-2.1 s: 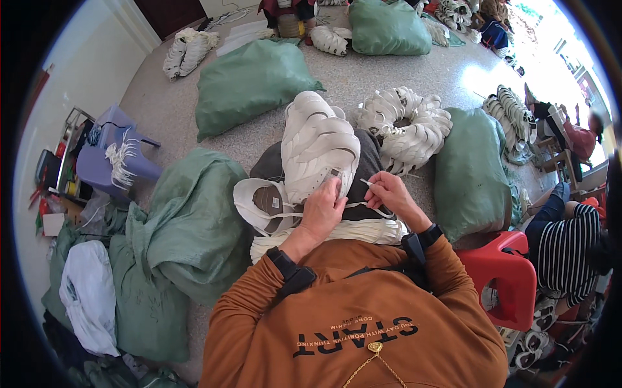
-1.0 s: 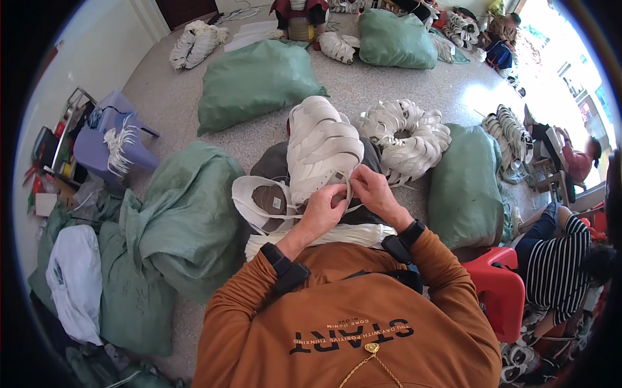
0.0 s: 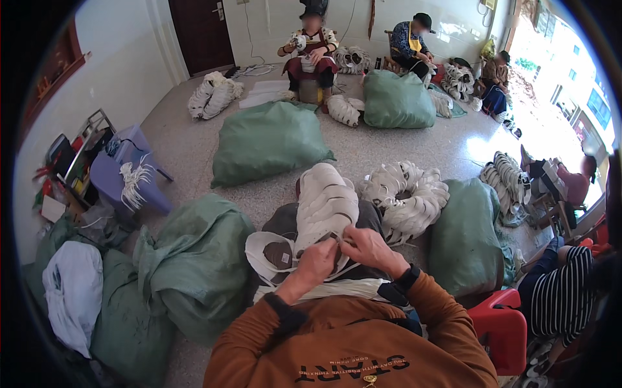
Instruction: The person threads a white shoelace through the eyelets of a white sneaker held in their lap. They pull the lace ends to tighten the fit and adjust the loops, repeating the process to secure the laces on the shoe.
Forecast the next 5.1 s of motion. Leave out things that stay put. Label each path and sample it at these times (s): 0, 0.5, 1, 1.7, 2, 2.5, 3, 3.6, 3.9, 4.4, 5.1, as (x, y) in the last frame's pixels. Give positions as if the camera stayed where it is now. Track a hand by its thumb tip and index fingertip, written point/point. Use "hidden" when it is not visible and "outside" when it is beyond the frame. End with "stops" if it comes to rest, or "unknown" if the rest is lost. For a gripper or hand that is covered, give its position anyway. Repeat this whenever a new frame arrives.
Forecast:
white sneaker uppers, nested: (327, 213) (330, 215) (330, 220) (330, 220) (330, 220) (330, 220) (336, 218) (330, 215) (326, 208) (333, 211) (339, 210)
white shoelace: (338, 241) (345, 247) (348, 257) (350, 261) (361, 273) (353, 262) (343, 244) (325, 253) (331, 244) (341, 246) (343, 249)
left hand: (335, 246)/(332, 248) (333, 248)/(344, 246) (347, 268)/(350, 268) (342, 274)/(343, 274) (333, 278)/(333, 279) (337, 263)/(337, 263) (331, 262)/(331, 256) (318, 216)/(315, 207) (314, 212)/(310, 191) (329, 236)/(333, 222) (334, 241)/(336, 227)
right hand: (345, 244)/(351, 242) (354, 244)/(348, 238) (361, 263)/(356, 266) (360, 270)/(357, 274) (394, 257)/(393, 253) (362, 263)/(360, 260) (350, 244)/(348, 248) (343, 220)/(344, 217) (333, 211)/(334, 212) (353, 225)/(353, 223) (352, 240)/(353, 242)

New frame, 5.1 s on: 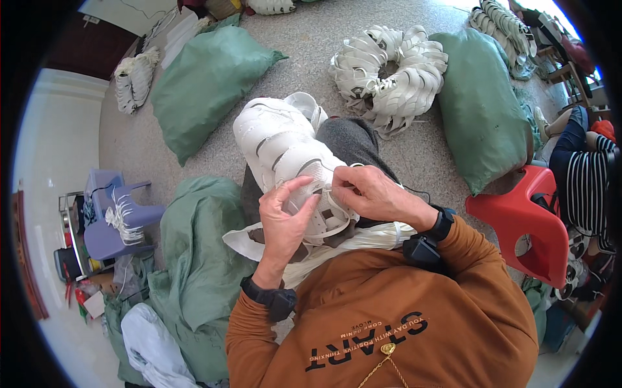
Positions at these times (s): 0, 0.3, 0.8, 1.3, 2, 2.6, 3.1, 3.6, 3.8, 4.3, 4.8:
white sneaker uppers, nested: (301, 165) (301, 166) (301, 166) (300, 165) (290, 164) (285, 174) (287, 178) (288, 169) (285, 173) (287, 181) (291, 173)
white shoelace: (332, 209) (332, 209) (331, 207) (324, 196) (324, 232) (325, 226) (312, 237) (327, 230) (313, 235) (347, 203) (297, 222)
left hand: (317, 199)/(311, 180) (318, 199)/(312, 180) (315, 199)/(309, 181) (311, 194)/(310, 182) (304, 180)/(314, 175) (299, 208)/(297, 202) (310, 262)/(304, 263) (295, 220)/(293, 221) (300, 239)/(297, 240) (311, 216)/(310, 208) (289, 212)/(299, 202)
right hand: (339, 191)/(343, 190) (337, 191)/(342, 190) (337, 190)/(341, 191) (335, 196)/(335, 190) (328, 194)/(323, 192) (325, 192)/(320, 187) (305, 198)/(308, 192) (306, 181)/(308, 178) (301, 186)/(303, 182) (292, 233)/(288, 231) (313, 199)/(304, 192)

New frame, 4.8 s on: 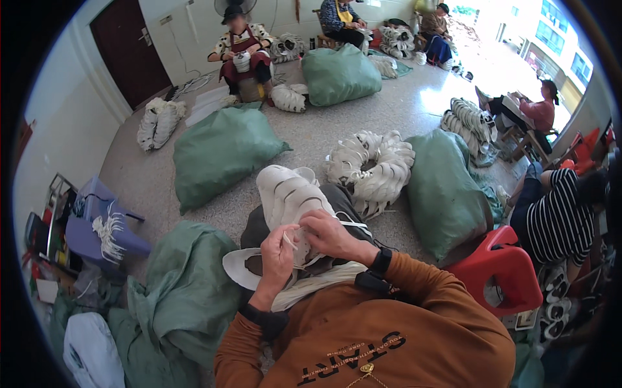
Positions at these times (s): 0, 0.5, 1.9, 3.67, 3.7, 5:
white sneaker uppers, nested: (296, 206) (304, 222) (301, 212) (296, 218) stops
white shoelace: (294, 242) (280, 224) (322, 215) (330, 237) (331, 236) (318, 236)
left hand: (291, 230)/(298, 228) (241, 241)/(251, 236) (301, 221)/(297, 215) (316, 256)/(313, 248) (314, 255)/(312, 248) (302, 259)/(304, 255)
right hand: (308, 228)/(302, 222) (314, 182)/(306, 189) (322, 247)/(328, 216) (363, 218)/(357, 216) (364, 213)/(357, 210) (316, 262)/(313, 257)

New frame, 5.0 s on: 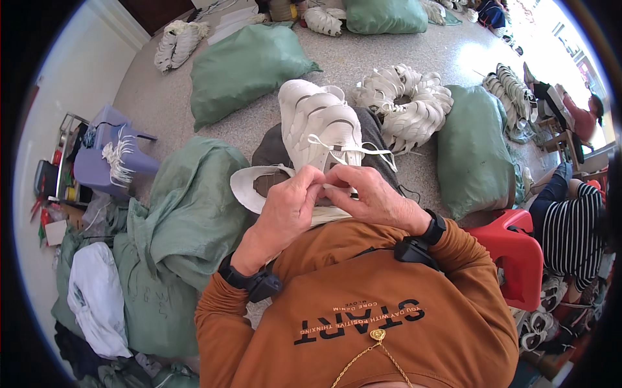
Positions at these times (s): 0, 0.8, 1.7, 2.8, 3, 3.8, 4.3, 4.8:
white sneaker uppers, nested: (323, 138) (324, 130) (311, 133) (307, 131) (308, 132) (312, 132) (313, 133) (318, 140)
white shoelace: (340, 160) (348, 189) (343, 160) (337, 159) (338, 160) (333, 156) (353, 179) (348, 153)
left hand: (318, 184)/(321, 180) (346, 165)/(309, 132) (365, 196)/(363, 194) (354, 187)/(353, 185) (354, 186)/(353, 184) (351, 184)/(348, 185) (347, 185)/(347, 184) (345, 183)/(346, 184)
right hand: (334, 190)/(331, 184) (438, 252)/(430, 264) (353, 147)/(344, 138) (338, 143)/(323, 137) (339, 147)/(323, 140) (341, 145)/(330, 141) (334, 150)/(324, 144) (311, 124)/(304, 112)

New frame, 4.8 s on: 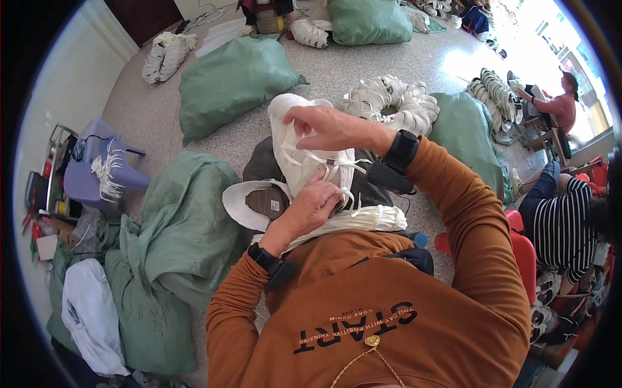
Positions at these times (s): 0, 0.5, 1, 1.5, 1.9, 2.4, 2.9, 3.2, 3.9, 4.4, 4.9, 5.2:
white sneaker uppers, nested: (311, 155) (304, 150) (301, 143) (297, 140) (297, 140) (300, 148) stops
white shoelace: (340, 167) (315, 176) (307, 220) (306, 174) (348, 183) (312, 202) (327, 217) (326, 204) (325, 216) (327, 158) (329, 160) (319, 159)
left hand: (338, 197)/(339, 197) (306, 186)/(322, 198) (298, 307)/(306, 326) (328, 202)/(325, 199) (343, 209)/(339, 211) (303, 218)/(312, 241) (328, 240)/(331, 247) (361, 255)/(357, 253) (299, 206)/(305, 195) (306, 174)/(305, 179) (286, 166)/(282, 177) (223, 196)/(221, 203)
right hand: (304, 140)/(297, 127) (293, 118)/(297, 114) (301, 102)/(304, 100) (335, 212)/(324, 210) (370, 126)/(365, 116) (287, 124)/(288, 119) (325, 114)/(326, 112) (317, 170)/(317, 188) (314, 187)/(306, 191) (368, 161)/(361, 175) (414, 150)/(416, 168) (447, 161)/(446, 174)

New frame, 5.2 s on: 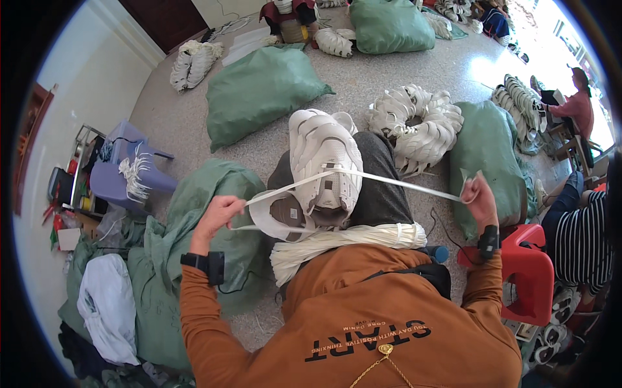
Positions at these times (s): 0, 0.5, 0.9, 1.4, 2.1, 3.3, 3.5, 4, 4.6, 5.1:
white shoelace: (340, 171) (335, 174) (328, 176) (344, 175) (333, 182) (340, 176) (340, 175) (339, 178) (345, 173) (337, 174)
left hand: (246, 204)/(244, 210) (326, 187)/(323, 173) (320, 185)/(320, 172) (327, 180)/(328, 168) (329, 189)/(328, 179) (332, 172)/(330, 162) (326, 178)/(328, 165) (325, 182)/(328, 170) (250, 193)/(255, 189) (150, 225)/(150, 228)
right hand: (469, 173)/(467, 187) (352, 178)/(354, 171) (339, 191)/(342, 187) (358, 185)/(359, 179) (335, 169)/(339, 166) (351, 187)/(357, 181) (356, 187)/(362, 181) (349, 184)/(354, 191) (452, 172)/(450, 185) (515, 198)/(510, 203)

